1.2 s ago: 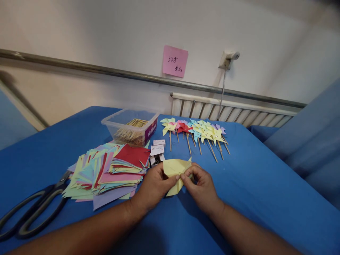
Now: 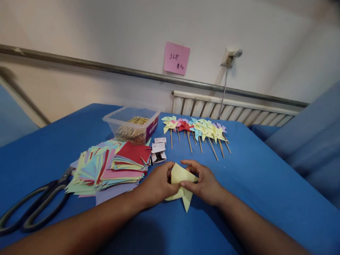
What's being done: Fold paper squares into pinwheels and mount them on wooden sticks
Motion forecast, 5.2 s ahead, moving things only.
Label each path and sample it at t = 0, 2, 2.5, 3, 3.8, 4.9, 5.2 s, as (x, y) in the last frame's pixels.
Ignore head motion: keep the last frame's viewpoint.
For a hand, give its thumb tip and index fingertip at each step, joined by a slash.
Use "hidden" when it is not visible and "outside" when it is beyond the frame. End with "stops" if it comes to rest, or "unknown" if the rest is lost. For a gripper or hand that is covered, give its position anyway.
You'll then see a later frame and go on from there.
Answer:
pale yellow paper square with diagonal cuts: (181, 182) (176, 165) (175, 164) (174, 167) (176, 171) (176, 171) (177, 175)
right hand: (182, 184)/(180, 163) (190, 168)/(191, 163) (187, 168)/(188, 165) (184, 176)/(183, 167) (189, 176)/(179, 177) (185, 174)/(185, 179) (180, 183)/(182, 183)

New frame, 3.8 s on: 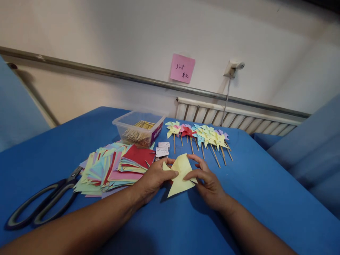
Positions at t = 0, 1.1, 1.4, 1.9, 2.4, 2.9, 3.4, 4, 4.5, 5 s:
pale yellow paper square with diagonal cuts: (180, 175) (181, 175) (181, 179) (182, 178) (181, 177) (182, 176) (183, 180) (182, 194) (187, 175) (184, 176)
left hand: (181, 174)/(179, 165) (183, 180)/(182, 169) (186, 180)/(183, 169) (184, 179)/(181, 168) (186, 179)/(182, 168) (187, 180)/(182, 168) (183, 181)/(182, 170) (182, 195)/(188, 177) (184, 179)/(180, 156) (188, 177)/(185, 172)
right hand: (193, 180)/(184, 181) (189, 179)/(189, 184) (185, 187)/(186, 187) (186, 184)/(189, 185) (187, 180)/(189, 183) (188, 178)/(190, 182) (189, 175)/(191, 163) (185, 193)/(181, 177) (191, 172)/(193, 167) (189, 171)/(194, 167)

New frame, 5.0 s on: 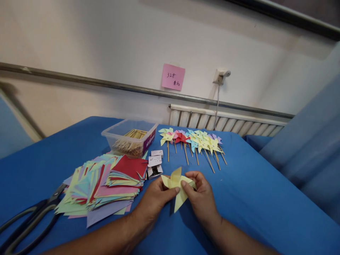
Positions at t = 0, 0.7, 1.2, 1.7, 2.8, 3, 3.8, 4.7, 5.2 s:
pale yellow paper square with diagonal cuts: (178, 186) (172, 181) (171, 182) (171, 180) (174, 187) (174, 186) (168, 177) (180, 180) (177, 189)
left hand: (181, 187)/(178, 183) (173, 181)/(171, 176) (170, 181)/(168, 177) (172, 186)/(172, 178) (179, 192)/(174, 181) (179, 191)/(175, 181) (171, 177)/(168, 168) (166, 171)/(169, 169) (178, 185)/(180, 179)
right hand: (182, 181)/(187, 176) (187, 180)/(188, 172) (188, 184)/(185, 177) (180, 195)/(178, 192) (179, 192)/(180, 195) (180, 191)/(182, 194) (191, 176)/(186, 180) (189, 177)/(185, 173) (184, 182)/(181, 182)

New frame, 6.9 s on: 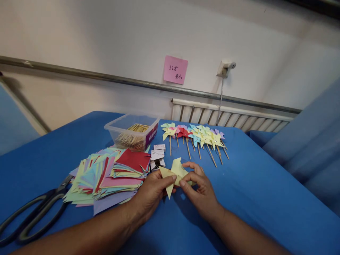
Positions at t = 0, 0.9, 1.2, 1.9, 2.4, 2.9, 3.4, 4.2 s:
pale yellow paper square with diagonal cuts: (176, 176) (177, 177) (176, 176) (177, 174) (180, 187) (181, 178) (182, 175) (180, 178)
left hand: (178, 176)/(178, 175) (180, 179)/(178, 181) (181, 178)/(180, 176) (178, 176)/(178, 176) (183, 189)/(183, 187) (183, 182)/(185, 180) (183, 181)/(184, 182) (181, 180)/(181, 182)
right hand: (182, 183)/(180, 187) (183, 181)/(183, 187) (184, 180)/(182, 186) (187, 176)/(189, 167) (179, 186)/(179, 184) (184, 176)/(180, 177) (188, 172)/(185, 175) (188, 174)/(186, 179)

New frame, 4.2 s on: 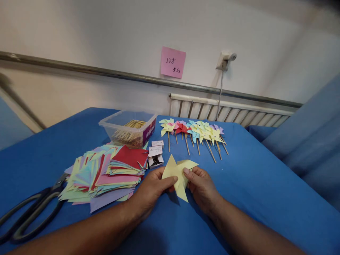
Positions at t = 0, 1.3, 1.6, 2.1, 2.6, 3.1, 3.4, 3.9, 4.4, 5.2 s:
pale yellow paper square with diagonal cuts: (178, 174) (177, 173) (177, 174) (179, 173) (179, 173) (172, 171) (172, 170) (175, 170) (176, 172) (178, 177)
left hand: (178, 177)/(179, 179) (178, 174)/(179, 173) (178, 175)/(180, 170) (180, 178)/(182, 174) (178, 170)/(182, 168) (172, 166)/(176, 163) (173, 167)/(176, 167) (176, 170)/(178, 172) (178, 175)/(178, 174) (178, 176)/(178, 173)
right hand: (185, 170)/(184, 176) (182, 174)/(179, 171) (181, 176)/(178, 169) (184, 172)/(178, 166) (183, 174)/(177, 169) (179, 184)/(180, 177) (171, 188)/(172, 185) (179, 180)/(180, 184) (178, 182)/(180, 187) (187, 170)/(194, 157)

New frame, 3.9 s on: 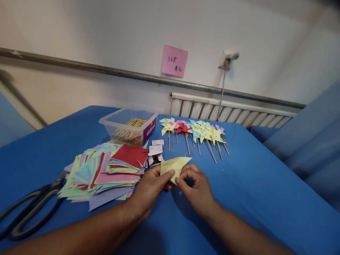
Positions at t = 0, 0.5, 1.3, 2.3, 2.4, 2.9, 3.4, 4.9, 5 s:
pale yellow paper square with diagonal cuts: (175, 169) (175, 172) (178, 177) (178, 178) (178, 179) (177, 183) (172, 173) (174, 176) (173, 176)
left hand: (176, 170)/(177, 171) (177, 175)/(178, 173) (177, 176)/(178, 172) (178, 177)/(175, 180) (178, 177)/(176, 180) (179, 183)/(179, 182) (172, 173)/(177, 167) (179, 178)/(178, 179) (179, 178)/(179, 178)
right hand: (178, 180)/(179, 185) (178, 182)/(180, 187) (187, 170)/(194, 157) (182, 173)/(184, 168) (181, 174)/(183, 169) (180, 178)/(181, 172) (188, 180)/(186, 166) (181, 181)/(180, 184) (181, 179)/(180, 183)

